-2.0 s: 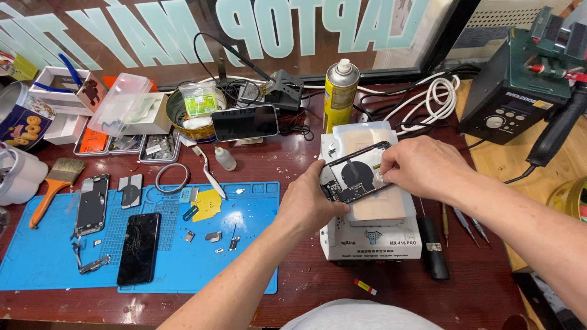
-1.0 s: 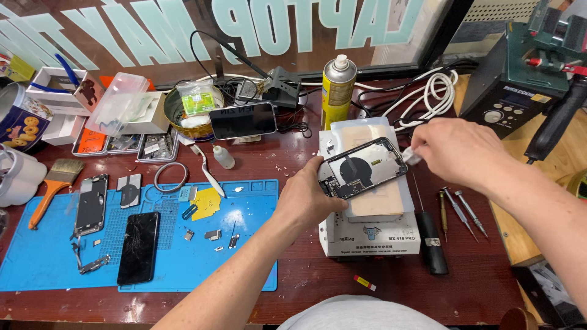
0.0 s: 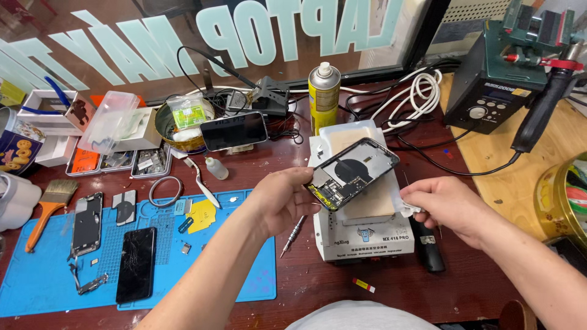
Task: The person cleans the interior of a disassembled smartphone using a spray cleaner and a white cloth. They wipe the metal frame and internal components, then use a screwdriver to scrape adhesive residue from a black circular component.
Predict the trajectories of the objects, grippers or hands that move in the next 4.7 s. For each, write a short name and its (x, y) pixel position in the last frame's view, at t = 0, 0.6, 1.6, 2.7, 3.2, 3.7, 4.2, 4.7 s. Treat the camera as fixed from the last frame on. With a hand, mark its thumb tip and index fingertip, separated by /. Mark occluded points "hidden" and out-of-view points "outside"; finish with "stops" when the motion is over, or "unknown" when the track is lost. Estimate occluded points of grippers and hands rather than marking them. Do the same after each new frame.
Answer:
small white cloth: (409, 208) (413, 183) (335, 64) (337, 89) (342, 137) (346, 141) (344, 143) (359, 155)
left hand: (309, 171)/(321, 171) (341, 181)/(338, 186) (337, 180)/(336, 198) (337, 187)/(310, 152) (336, 187)/(310, 152) (337, 187)/(314, 152) (342, 193)/(312, 150) (341, 194)/(312, 151)
right hand: (406, 197)/(399, 201) (410, 181)/(408, 174) (345, 63)/(341, 55) (338, 83)/(338, 79) (346, 139)/(347, 133) (345, 140)/(347, 141) (346, 140)/(348, 143) (369, 157)/(374, 158)

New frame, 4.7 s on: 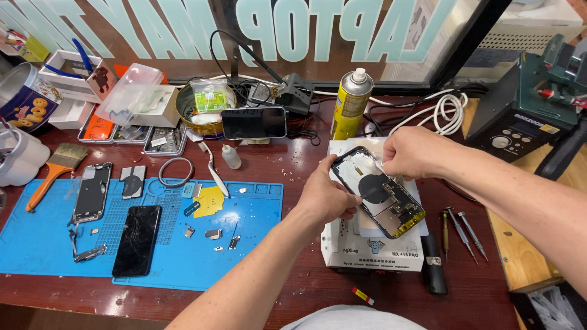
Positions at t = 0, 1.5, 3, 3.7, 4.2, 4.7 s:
open smartphone housing with black circular coil: (377, 192) (375, 191) (373, 189) (371, 173) (388, 175) (397, 179)
small white cloth: (381, 166) (372, 157) (454, 232) (443, 218) (401, 214) (421, 212)
left hand: (359, 202)/(333, 155) (358, 203)/(334, 157) (335, 156)/(338, 162) (320, 180)/(327, 183) (347, 193)/(352, 186) (378, 207)/(365, 189)
right hand: (390, 170)/(395, 171) (379, 162)/(382, 159) (461, 224)/(451, 217) (450, 211)/(444, 206) (417, 205)/(403, 208) (417, 194)/(412, 201)

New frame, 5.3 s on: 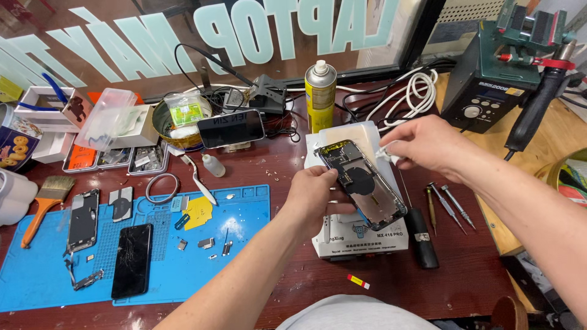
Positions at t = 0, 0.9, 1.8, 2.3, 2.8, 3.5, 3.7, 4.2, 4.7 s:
small white cloth: (385, 154) (369, 145) (381, 171) (406, 197) (438, 189) (399, 187) (404, 193) (405, 192) (417, 189)
right hand: (387, 149)/(381, 147) (355, 141)/(359, 142) (384, 175)/(391, 176) (410, 203)/(418, 205) (447, 186)/(430, 175) (399, 189)/(400, 191) (401, 194)/(408, 196) (404, 193)/(409, 198) (416, 190)/(421, 194)

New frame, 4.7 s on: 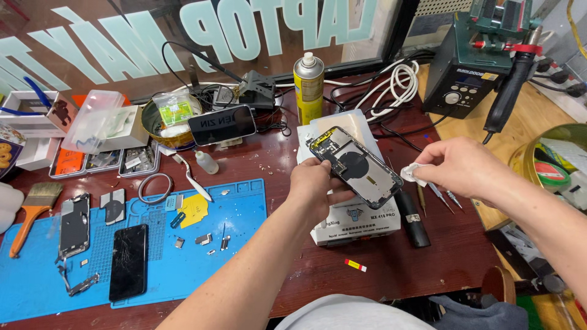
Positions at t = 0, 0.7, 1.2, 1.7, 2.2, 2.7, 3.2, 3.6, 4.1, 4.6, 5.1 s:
open smartphone housing with black circular coil: (355, 167) (355, 167) (351, 153) (334, 153) (331, 149) (334, 148) (338, 148) (339, 147) (335, 146) stops
small white cloth: (413, 172) (400, 181) (401, 153) (392, 135) (366, 145) (368, 150) (374, 151) (375, 154) (372, 170) (371, 176) (396, 164)
left hand: (327, 162)/(338, 162) (327, 162)/(337, 164) (335, 154)/(342, 153) (325, 160)/(334, 157) (331, 157)/(334, 153) (339, 156)/(339, 156) (345, 156)/(344, 155) (347, 155)/(345, 155) (339, 153)/(340, 153) (338, 157)/(336, 154) (334, 156)/(334, 153)
right hand: (412, 173)/(416, 177) (399, 179)/(398, 185) (403, 156)/(402, 156) (397, 133)/(397, 131) (370, 143)/(367, 138) (368, 146)/(374, 147) (374, 147)/(381, 152) (373, 151)/(380, 153) (373, 171)/(380, 171) (375, 181)/(381, 180) (397, 162)/(400, 161)

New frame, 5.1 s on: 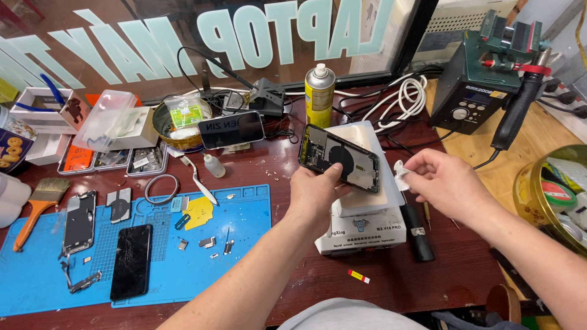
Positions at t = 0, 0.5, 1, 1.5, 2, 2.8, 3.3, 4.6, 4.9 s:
open smartphone housing with black circular coil: (339, 159) (340, 158) (340, 158) (358, 170) (358, 186) stops
small white cloth: (401, 176) (374, 191) (367, 188) (418, 172) (406, 161) (358, 159) (367, 169) (351, 170) (372, 149)
left hand: (340, 165)/(340, 162) (339, 165)/(340, 165) (338, 166)/(340, 166) (340, 156)/(346, 153) (338, 168)/(349, 174) stops
right hand: (402, 174)/(404, 174) (378, 195)/(375, 190) (370, 196)/(370, 190) (427, 170)/(423, 171) (410, 154)/(401, 152) (361, 162)/(364, 156) (372, 169)/(373, 165) (357, 170)/(356, 168) (373, 144)/(375, 142)

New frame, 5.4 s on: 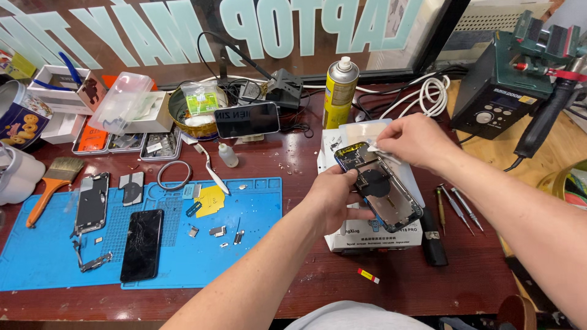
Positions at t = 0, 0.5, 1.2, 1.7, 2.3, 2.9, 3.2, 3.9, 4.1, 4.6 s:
open smartphone housing with black circular coil: (378, 185) (379, 187) (378, 168) (373, 164) stops
small white cloth: (376, 147) (381, 163) (463, 177) (450, 175) (405, 161) (355, 63) (341, 64) (339, 66) (337, 64) (323, 122)
left hand: (353, 171)/(366, 170) (354, 171)/(365, 170) (351, 158)/(363, 157) (354, 165)/(347, 167) (402, 153)/(400, 146) (322, 146)/(324, 140) (299, 151)/(301, 147) (301, 160)/(304, 158) (304, 159)/(308, 157) (310, 132)/(315, 130)
right hand: (380, 148)/(380, 146) (386, 162)/(386, 160) (470, 170)/(464, 175) (467, 168)/(455, 165) (408, 150)/(402, 150) (358, 58)/(357, 50) (345, 62)/(341, 57) (345, 63)/(342, 61) (344, 62)/(341, 60) (334, 121)/(336, 112)

